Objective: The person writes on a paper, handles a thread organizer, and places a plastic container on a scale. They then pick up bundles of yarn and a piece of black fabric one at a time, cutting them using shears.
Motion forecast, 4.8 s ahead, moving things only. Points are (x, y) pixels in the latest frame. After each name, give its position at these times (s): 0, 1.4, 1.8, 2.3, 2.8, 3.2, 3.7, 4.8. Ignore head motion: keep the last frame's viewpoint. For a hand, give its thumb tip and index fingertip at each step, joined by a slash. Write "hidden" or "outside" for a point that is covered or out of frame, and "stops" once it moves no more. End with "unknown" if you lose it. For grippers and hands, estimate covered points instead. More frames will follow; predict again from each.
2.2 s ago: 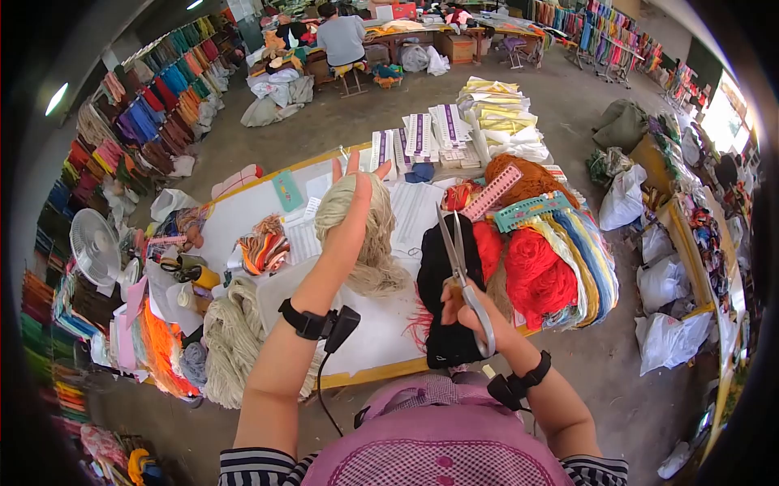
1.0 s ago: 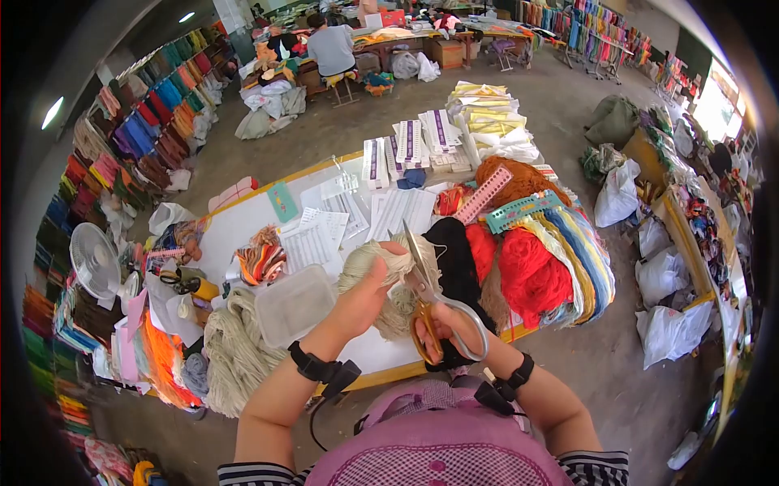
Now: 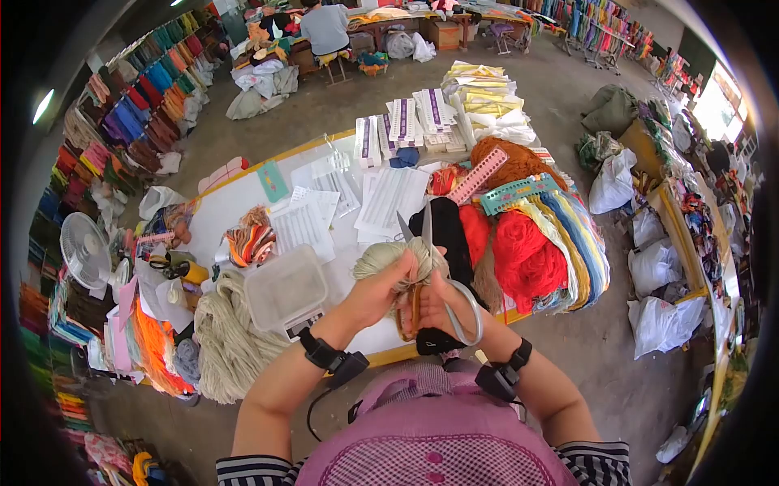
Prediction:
large metal shears: (430, 270) (469, 242) (459, 227) (460, 261) (442, 292) (444, 275) (548, 201) (468, 281)
beige yarn bundle: (396, 264) (385, 266) (421, 284) (395, 257) (392, 262) (396, 267) (451, 244) (402, 236)
left hand: (404, 246)/(425, 267) (376, 220)/(400, 234) (427, 364)/(441, 330) (354, 207)/(398, 195) (351, 211)/(399, 203) (363, 218)/(407, 211) (443, 279)/(425, 223) (437, 240)/(431, 200)
right hand: (437, 266)/(407, 303) (471, 247)/(446, 275) (440, 288)/(421, 256) (452, 288)/(458, 272) (453, 314)/(453, 325) (450, 309)/(455, 311) (498, 267)/(504, 259) (493, 305)/(477, 316)

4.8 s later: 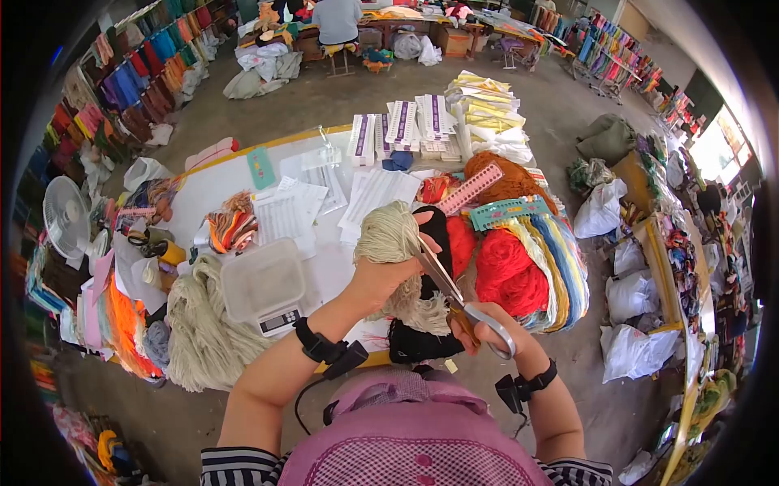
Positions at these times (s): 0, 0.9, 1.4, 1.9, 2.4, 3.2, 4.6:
large metal shears: (458, 301) (428, 268) (417, 249) (394, 331) (400, 340) (399, 338) (292, 281)
beige yarn bundle: (396, 249) (368, 274) (357, 297) (328, 304) (323, 309) (313, 323) (141, 366)
left hand: (432, 258)/(429, 215) (357, 300)/(411, 249) (382, 323)/(368, 258) (301, 278)/(317, 274) (289, 297)/(309, 287) (337, 330)/(332, 317) (110, 324)/(127, 324)
right hand: (482, 330)/(461, 336) (413, 303)/(422, 264) (383, 293)/(385, 254) (417, 359)/(408, 364) (428, 352)/(420, 364) (437, 352)/(422, 363) (300, 290)/(312, 313)

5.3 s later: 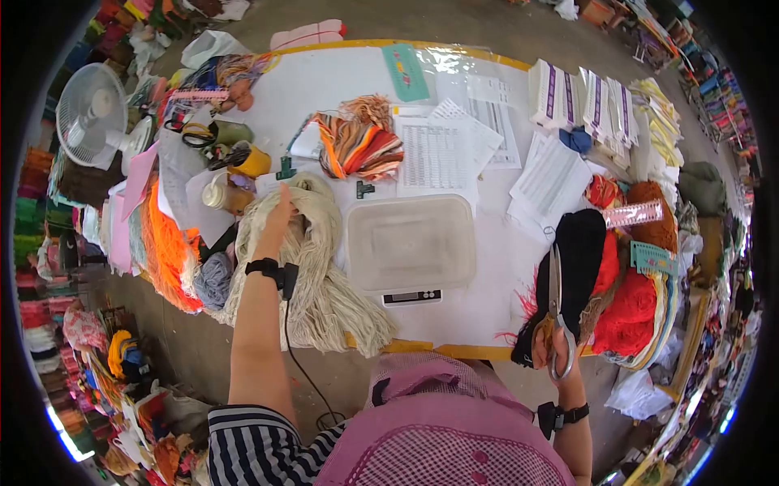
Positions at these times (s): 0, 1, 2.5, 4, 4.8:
large metal shears: (556, 313) (604, 304) (697, 321) (677, 368) (634, 407)
beige yarn bundle: (304, 249) (278, 260) stops
black yarn bundle: (572, 267) (572, 280) (626, 307) (616, 319) (601, 316)
left hand: (282, 187)/(295, 205) (558, 330)/(544, 323) (578, 326)/(581, 320) (647, 379)/(673, 350) (674, 363)/(694, 330)
right hand: (566, 327)/(540, 345) (598, 314)/(603, 322) (674, 344)/(680, 319) (638, 400)/(661, 360) (624, 440)/(615, 426)

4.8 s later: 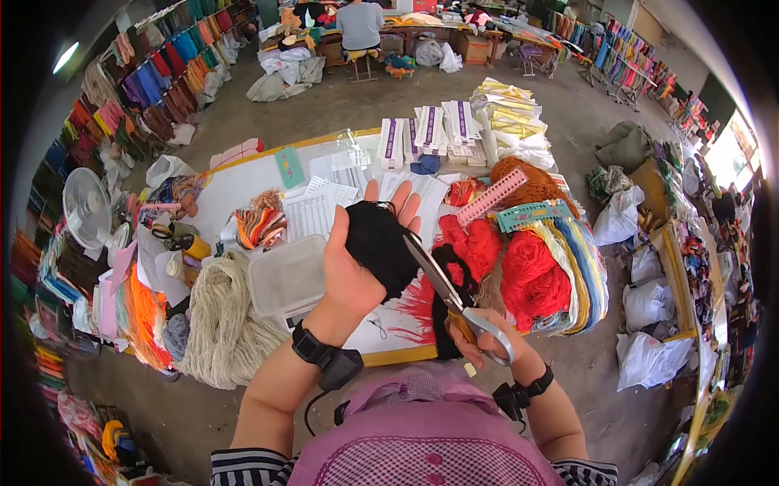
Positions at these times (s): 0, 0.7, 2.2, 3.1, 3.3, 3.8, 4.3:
large metal shears: (454, 304) (445, 311) (530, 249) (449, 217) (465, 216) (499, 231) (416, 297)
black yarn bundle: (381, 247) hidden (351, 243) (380, 259) (386, 262) (378, 246) (369, 216)
right hand: (468, 344)/(459, 339) (473, 342)/(457, 345) (488, 297)/(493, 266) (423, 244)/(435, 244) (431, 246)/(446, 240) (456, 255)/(472, 247) (460, 297)/(385, 344)

